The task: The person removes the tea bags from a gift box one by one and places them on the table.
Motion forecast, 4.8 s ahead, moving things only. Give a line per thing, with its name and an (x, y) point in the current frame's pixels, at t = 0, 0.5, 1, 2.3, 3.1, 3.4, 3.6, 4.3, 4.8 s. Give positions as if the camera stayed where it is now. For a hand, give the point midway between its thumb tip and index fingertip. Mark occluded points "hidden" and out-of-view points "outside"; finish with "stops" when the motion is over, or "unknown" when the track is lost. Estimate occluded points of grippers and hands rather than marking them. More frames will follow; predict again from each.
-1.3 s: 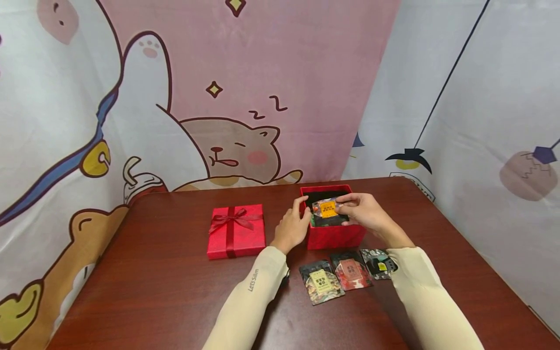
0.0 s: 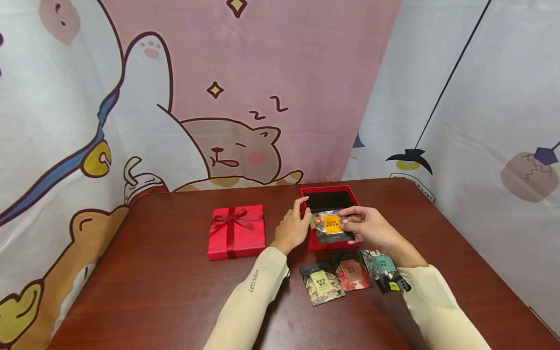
tea bag with orange-yellow label: (332, 226) (331, 234) (332, 246) (332, 280) (338, 304) (340, 314) (339, 320) (340, 330) (339, 331)
right hand: (346, 220) (344, 229) (345, 243) (346, 276) (354, 301) (356, 308) (356, 315) (355, 325) (353, 311)

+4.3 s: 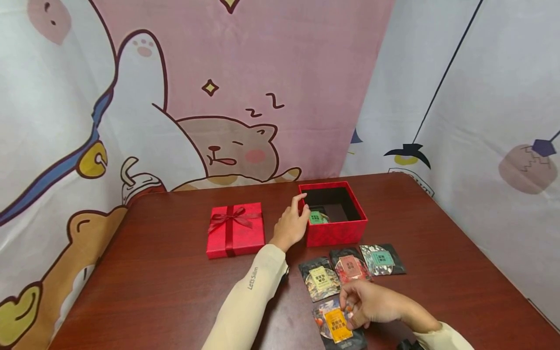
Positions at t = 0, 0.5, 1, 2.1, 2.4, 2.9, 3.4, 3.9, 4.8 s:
right hand: (354, 321) (352, 307) (356, 288) (351, 259) (349, 249) (350, 237) (348, 220) (345, 211) (338, 205)

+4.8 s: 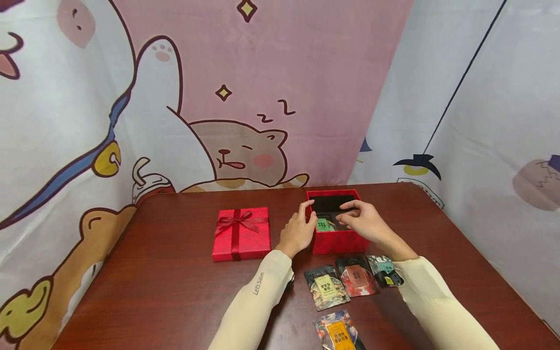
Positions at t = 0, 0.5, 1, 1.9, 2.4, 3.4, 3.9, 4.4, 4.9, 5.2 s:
right hand: (347, 212) (343, 210) (341, 206) (337, 208) (336, 212) stops

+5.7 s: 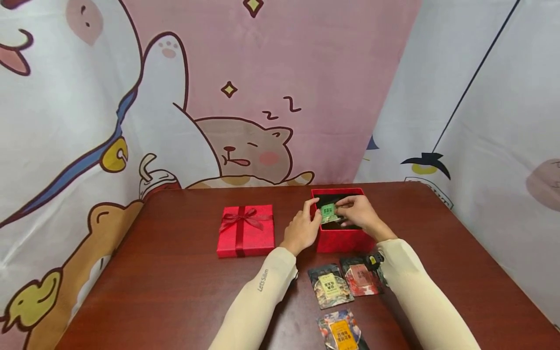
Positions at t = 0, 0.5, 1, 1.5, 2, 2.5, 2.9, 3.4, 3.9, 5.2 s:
tea bag with light green label: (328, 212) (329, 210) (330, 209) (333, 210) (335, 212) (337, 214) (339, 215) (341, 215) (343, 220) (345, 235)
right hand: (342, 209) (343, 207) (344, 207) (347, 207) (349, 209) (352, 212) (354, 214) (357, 214) (359, 217) (362, 233)

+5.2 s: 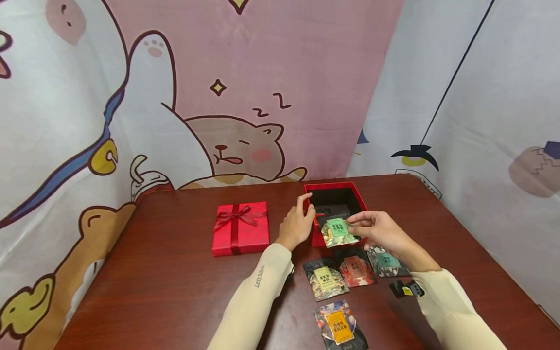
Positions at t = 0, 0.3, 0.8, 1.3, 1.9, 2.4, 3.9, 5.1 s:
tea bag with light green label: (338, 228) (339, 232) (344, 241) (346, 251) (350, 263) (353, 270) (367, 292) (373, 305)
right hand: (354, 226) (356, 230) (360, 238) (364, 248) (366, 258) (370, 266) (383, 286) (392, 301)

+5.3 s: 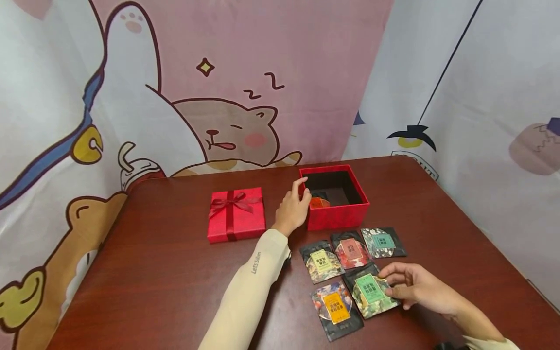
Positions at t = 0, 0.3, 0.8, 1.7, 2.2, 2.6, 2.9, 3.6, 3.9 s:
right hand: (390, 285) (391, 286) (391, 285) (400, 281) (405, 277) (400, 265) (394, 251) (376, 215) (369, 204)

